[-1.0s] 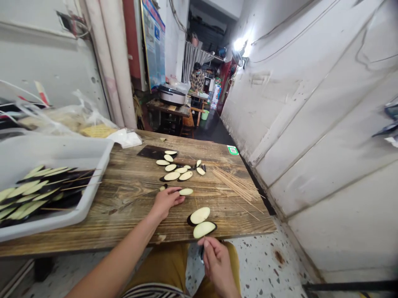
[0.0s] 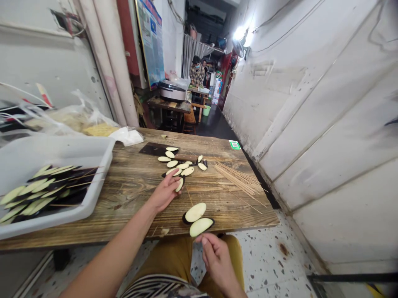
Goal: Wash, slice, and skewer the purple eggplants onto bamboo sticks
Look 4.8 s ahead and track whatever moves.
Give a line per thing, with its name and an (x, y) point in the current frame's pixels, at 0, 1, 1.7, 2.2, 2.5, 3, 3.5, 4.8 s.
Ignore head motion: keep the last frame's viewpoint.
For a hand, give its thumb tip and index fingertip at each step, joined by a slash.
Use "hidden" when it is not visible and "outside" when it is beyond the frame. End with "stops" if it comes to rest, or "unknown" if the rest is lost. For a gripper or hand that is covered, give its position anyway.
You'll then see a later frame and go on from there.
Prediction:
narrow eggplant slice: (179, 185) (183, 180) (184, 181) (185, 181) (188, 183) (190, 185) (190, 185) (192, 190)
left hand: (182, 181)/(181, 170) (182, 182)/(182, 178) (183, 181)/(182, 178) (186, 181)/(184, 178) (189, 183)/(187, 179) (189, 185)/(189, 182) (188, 185)/(189, 182) (193, 189)/(192, 186)

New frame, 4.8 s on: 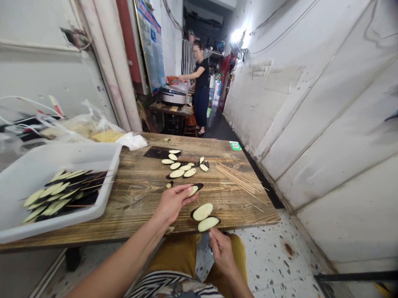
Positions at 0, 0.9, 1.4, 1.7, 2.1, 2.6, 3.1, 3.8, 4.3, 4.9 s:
bamboo skewer with eggplant slices: (205, 218) (207, 226) (209, 224) (209, 218) (204, 200) (216, 197) (215, 201) (214, 202) (203, 208) (202, 210)
narrow eggplant slice: (194, 190) (190, 189) (193, 192) (197, 196) (196, 188) (213, 189) (212, 192) (210, 192) (197, 198) (196, 199)
small oval eggplant slice: (204, 167) (204, 167) (204, 167) (204, 167) (204, 167) (204, 167) (204, 167) (202, 175) (189, 179) (191, 178)
left hand: (195, 188)/(194, 186) (191, 188)/(190, 183) (193, 191)/(192, 186) (198, 195)/(196, 190) (191, 187)/(192, 181) (167, 186)/(167, 183) (197, 171)/(198, 168) (202, 173)/(203, 171) (188, 181)/(189, 178) (190, 179)/(192, 179)
right hand: (211, 234)/(205, 241) (217, 246)/(206, 253) (218, 243)/(210, 248) (215, 236)/(211, 245) (210, 222)/(203, 229) (217, 215)/(212, 218) (218, 217)/(212, 222) (216, 220)/(209, 224) (207, 230)/(201, 235) (206, 231)/(200, 235)

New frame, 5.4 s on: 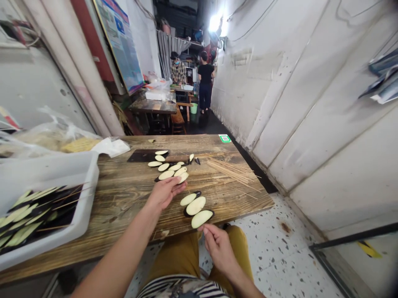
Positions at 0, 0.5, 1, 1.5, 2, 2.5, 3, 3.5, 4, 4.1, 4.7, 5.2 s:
bamboo skewer with eggplant slices: (197, 208) (195, 208) (194, 208) (195, 209) (197, 208) (198, 198) (185, 189) (140, 179) (43, 184) stops
narrow eggplant slice: (189, 199) (189, 199) (189, 200) (190, 201) (192, 198) (194, 191) (173, 184) (107, 175) hidden hidden hidden hidden
small oval eggplant slice: (182, 177) (183, 177) (184, 177) (186, 178) (191, 180) (195, 181) (171, 175) (100, 166) hidden hidden hidden hidden
left hand: (181, 178)/(183, 177) (181, 179)/(183, 177) (181, 179)/(184, 178) (185, 181)/(186, 178) (191, 181)/(191, 179) (193, 181)/(194, 179) (176, 207)/(183, 201) (123, 199)/(130, 195) (57, 179)/(62, 176) (100, 186)/(103, 179) (166, 190)/(166, 184) (183, 174)/(179, 171)
right hand: (204, 228)/(197, 232) (204, 230)/(197, 235) (204, 230)/(196, 234) (205, 231)/(197, 235) (206, 230)/(198, 235) (208, 222)/(199, 226) (188, 214)/(184, 218) unknown

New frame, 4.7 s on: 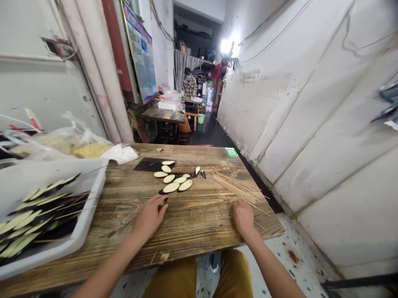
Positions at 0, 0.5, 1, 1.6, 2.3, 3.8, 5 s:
eggplant slice with dark spot: (185, 185) (187, 184) (185, 186) (185, 185) (190, 188) (196, 194) (197, 195)
thin bamboo skewer: hidden hidden hidden (207, 212) hidden (207, 221) (207, 222)
left hand: (169, 205)/(170, 198) (187, 188)/(183, 185) (186, 190)/(186, 183) (185, 186)/(185, 184) (187, 189)/(187, 184) (191, 199)/(194, 199) (194, 196)/(193, 192)
right hand: (237, 207)/(234, 208) (239, 208)/(236, 208) (235, 206)/(234, 206) (206, 204)/(202, 201) unknown

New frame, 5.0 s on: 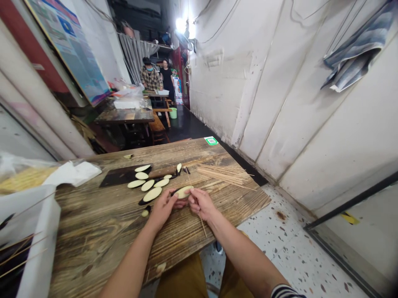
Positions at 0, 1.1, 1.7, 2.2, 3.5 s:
eggplant slice with dark spot: (183, 193) (161, 185) stops
thin bamboo skewer: (200, 216) (194, 214) (195, 213) (196, 214) (189, 215)
left hand: (180, 195)/(178, 191) (156, 188)/(156, 186) (157, 188)/(156, 186) (157, 189)/(156, 186) (160, 190)/(155, 182)
right hand: (191, 189)/(186, 193) (181, 199)/(177, 196) (182, 198)/(177, 196) (182, 198)/(178, 196) (180, 201)/(174, 198)

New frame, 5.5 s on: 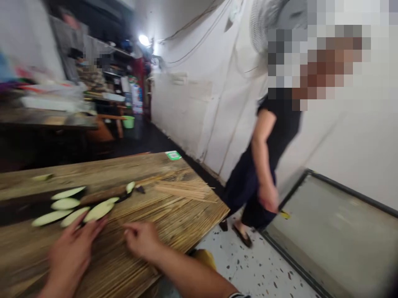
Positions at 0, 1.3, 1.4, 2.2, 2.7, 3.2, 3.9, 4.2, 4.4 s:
large oval eggplant slice: hidden (82, 228) (82, 227) (104, 217) (96, 217) (97, 216) (102, 216) (105, 216) (109, 217)
thin bamboo skewer: (139, 248) (168, 225) (179, 207) (135, 254) (137, 252) (136, 251) (138, 251) stops
right hand: (125, 235)/(118, 228) (160, 200)/(162, 200) (171, 197)/(173, 192) (122, 248)/(115, 246) (125, 244)/(117, 247) stops

